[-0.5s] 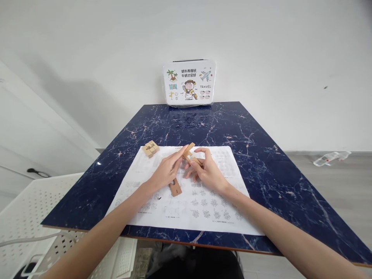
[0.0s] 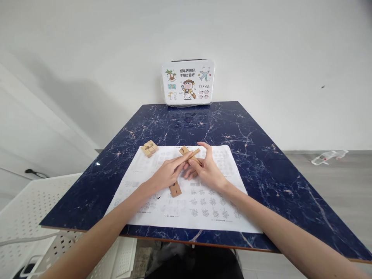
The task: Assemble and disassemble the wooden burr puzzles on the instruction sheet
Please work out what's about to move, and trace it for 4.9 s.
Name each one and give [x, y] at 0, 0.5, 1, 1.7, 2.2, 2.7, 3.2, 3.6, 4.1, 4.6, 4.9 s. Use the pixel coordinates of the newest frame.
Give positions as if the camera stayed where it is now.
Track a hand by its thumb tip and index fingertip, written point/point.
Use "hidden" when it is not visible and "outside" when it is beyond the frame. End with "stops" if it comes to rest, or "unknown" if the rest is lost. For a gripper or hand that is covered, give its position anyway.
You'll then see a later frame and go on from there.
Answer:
left hand: [183, 165]/[192, 151] [184, 168]/[193, 153] [183, 164]/[189, 149] [182, 164]/[184, 149] [181, 162]/[183, 148] [183, 164]/[188, 152] stops
right hand: [187, 160]/[195, 146] [187, 162]/[194, 149] [188, 159]/[194, 150] [187, 162]/[191, 152] [186, 164]/[191, 152] [187, 160]/[193, 155] [186, 163]/[191, 158] [186, 161]/[191, 157] [186, 162]/[190, 153] stops

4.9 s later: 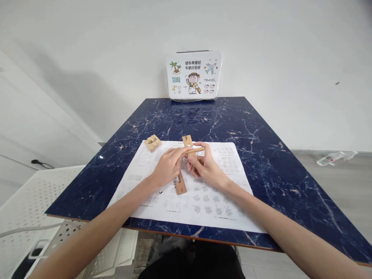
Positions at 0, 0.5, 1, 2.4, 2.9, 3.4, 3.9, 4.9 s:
flat slotted wooden puzzle slat: [194, 151] [168, 140] [182, 147] [179, 148] [178, 148] [177, 148] [182, 151] [183, 155]
flat wooden puzzle slat marked 3: [188, 146] [174, 135] [181, 143] [181, 148] [180, 148] [180, 147] [183, 148] [177, 159]
flat wooden puzzle slat marked 1: [180, 184] [179, 180] [192, 162] [193, 143] [194, 144] [193, 144] [187, 149] [190, 155]
left hand: [183, 155]/[192, 149] [168, 139]/[174, 135] [186, 156]/[183, 144] [187, 163]/[179, 133] [185, 162]/[179, 132] [184, 160]/[180, 134] [187, 164]/[183, 136] [189, 171]/[181, 141]
right hand: [188, 157]/[193, 147] [175, 194]/[181, 179] [188, 167]/[188, 164] [201, 145]/[201, 155] [200, 146]/[197, 153] [199, 147]/[196, 154] [194, 152]/[193, 158] [192, 155]/[191, 160]

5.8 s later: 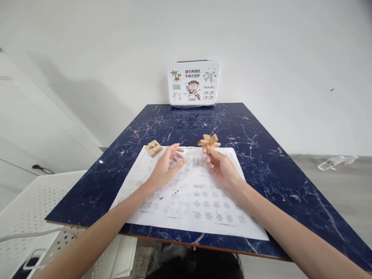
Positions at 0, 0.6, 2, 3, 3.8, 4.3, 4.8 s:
flat slotted wooden puzzle slat: [209, 143] [235, 143] stops
flat wooden puzzle slat marked 3: [209, 143] [235, 143] stops
notched wooden puzzle block: [151, 150] hidden [180, 174] [177, 161] [180, 160] [177, 156] [186, 160]
notched wooden puzzle block: [157, 146] hidden [193, 175] [192, 163] [189, 162] [192, 155] [195, 153]
notched wooden puzzle block: [153, 148] hidden [186, 175] [183, 179] stops
left hand: [185, 159]/[182, 146] [172, 154]/[169, 145] [196, 188]/[196, 162] [181, 173]/[183, 152] [184, 170]/[184, 152] [182, 162]/[181, 154] [184, 162]/[191, 156]
right hand: [208, 147]/[209, 148] [208, 147]/[212, 152] [195, 158]/[199, 163] [189, 176]/[189, 158] [187, 176]/[190, 157] [193, 163]/[195, 149] [200, 157]/[197, 146]

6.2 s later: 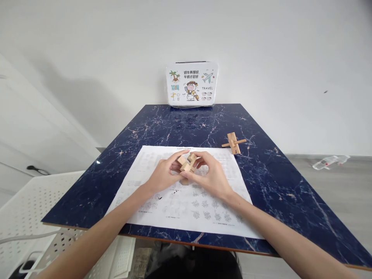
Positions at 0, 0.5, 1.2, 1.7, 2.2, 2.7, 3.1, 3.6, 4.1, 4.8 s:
notched wooden puzzle block: [184, 162] [184, 164] [186, 162] [189, 161] [188, 161] [177, 156] [181, 161] [182, 163] [183, 163] [181, 171]
notched wooden puzzle block: [188, 164] [188, 166] [191, 165] [190, 167] [188, 165] [173, 152] [178, 153] [180, 155] [180, 155] [179, 162]
notched wooden puzzle block: [185, 181] [185, 181] [185, 181] [185, 181] [185, 181] [192, 174] [197, 165] [199, 156] [190, 159] [189, 167]
left hand: [188, 173]/[190, 152] [185, 175]/[189, 150] [181, 166]/[191, 150] [188, 161]/[192, 154] [189, 161]/[191, 151] [177, 148]/[179, 153] [180, 152]/[181, 153] [181, 152]/[183, 153] [181, 154]/[179, 153] [184, 158]/[182, 159]
right hand: [182, 173]/[189, 156] [182, 176]/[186, 156] [187, 173]/[189, 155] [187, 171]/[188, 155] [183, 173]/[187, 152] [181, 186]/[186, 164] [184, 169]/[194, 162] [197, 156]/[199, 163] [195, 164]/[193, 163] [190, 172]/[190, 168]

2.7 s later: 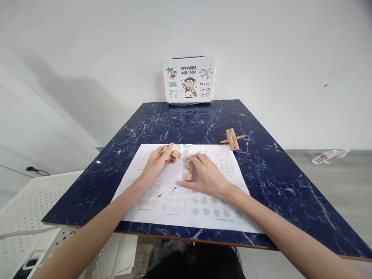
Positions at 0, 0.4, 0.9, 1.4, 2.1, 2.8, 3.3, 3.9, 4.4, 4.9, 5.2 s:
notched wooden puzzle block: [175, 154] [179, 159] [180, 160] [180, 161] [179, 169] [180, 168] [182, 171] [183, 172] [182, 170] [190, 154] [213, 142]
notched wooden puzzle block: [171, 150] [175, 151] [177, 153] [177, 153] [176, 160] [176, 160] [177, 162] [178, 162] [177, 162] [187, 149] [213, 141]
notched wooden puzzle block: [189, 171] [194, 162] [196, 153] [188, 156] [187, 164] [188, 164] [187, 164] [186, 162] [183, 163] [192, 148] [213, 143]
left hand: [174, 146]/[177, 151] [178, 150]/[179, 150] [178, 150]/[181, 151] [179, 151]/[177, 151] [182, 156]/[180, 157] [189, 177]/[184, 157] [191, 181]/[188, 160] [192, 179]/[190, 157] [191, 180]/[189, 155] [189, 169]/[183, 144] [187, 164]/[185, 150]
right hand: [180, 184]/[185, 162] [182, 167]/[192, 160] [195, 154]/[197, 160] [193, 161]/[191, 160] [188, 169]/[188, 166] [188, 168]/[189, 166] [187, 169]/[187, 168] [185, 168]/[186, 164] [189, 162]/[190, 170] [195, 148]/[197, 162] [209, 138]/[211, 149]

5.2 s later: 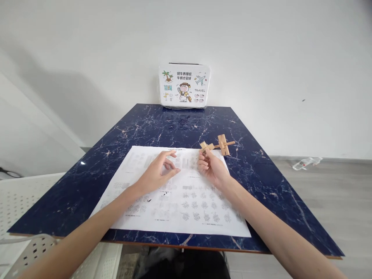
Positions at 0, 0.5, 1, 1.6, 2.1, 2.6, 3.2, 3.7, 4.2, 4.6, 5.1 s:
left hand: [179, 169]/[178, 154] [172, 166]/[174, 164] [160, 160]/[161, 161] [165, 162]/[166, 160] [165, 157]/[166, 157] [157, 146]/[157, 148] [157, 149]/[157, 151] [160, 159]/[155, 162] [155, 166]/[147, 170] [155, 166]/[148, 169] [158, 165]/[148, 170]
right hand: [202, 143]/[204, 154] [180, 165]/[184, 171] [181, 166]/[186, 172] [187, 166]/[191, 172] [186, 161]/[188, 166] [185, 158]/[186, 162] [185, 158]/[188, 164] [188, 158]/[191, 164] [195, 153]/[198, 162] [228, 136]/[227, 137] [231, 139]/[229, 143]

